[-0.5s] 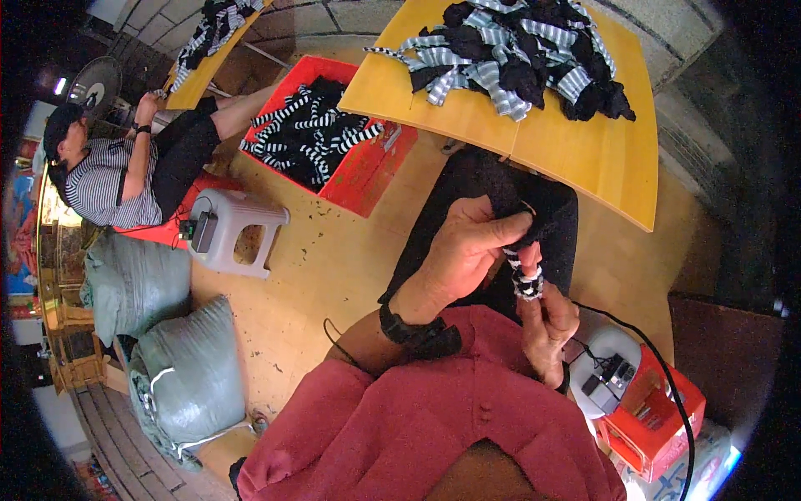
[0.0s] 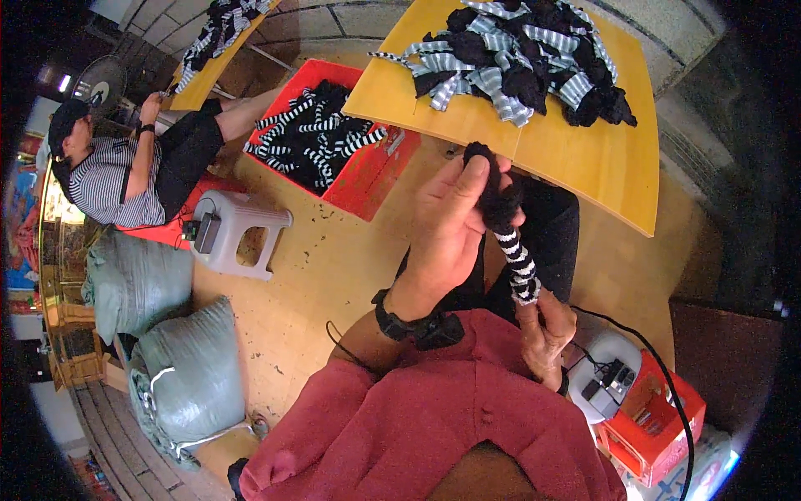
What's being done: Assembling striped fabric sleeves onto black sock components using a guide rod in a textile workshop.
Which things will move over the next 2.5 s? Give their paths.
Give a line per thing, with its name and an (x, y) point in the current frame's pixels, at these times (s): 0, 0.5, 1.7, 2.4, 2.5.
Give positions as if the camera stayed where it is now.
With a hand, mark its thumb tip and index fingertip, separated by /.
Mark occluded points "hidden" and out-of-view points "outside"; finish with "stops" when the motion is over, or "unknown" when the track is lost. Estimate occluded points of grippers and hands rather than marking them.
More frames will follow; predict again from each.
black sock piece with striped sleeve: (503, 219) (505, 253) (445, 192) (495, 200) (498, 202)
metal guide rod: hidden hidden (625, 229) (590, 138) (592, 138)
left hand: (472, 160)/(496, 162) (495, 183)/(506, 227) (453, 175)/(454, 160) (507, 209)/(506, 198) (508, 211)/(507, 200)
right hand: (525, 298)/(525, 290) (517, 302)/(511, 301) (581, 276)/(580, 267) (540, 193)/(528, 194) (541, 192)/(530, 193)

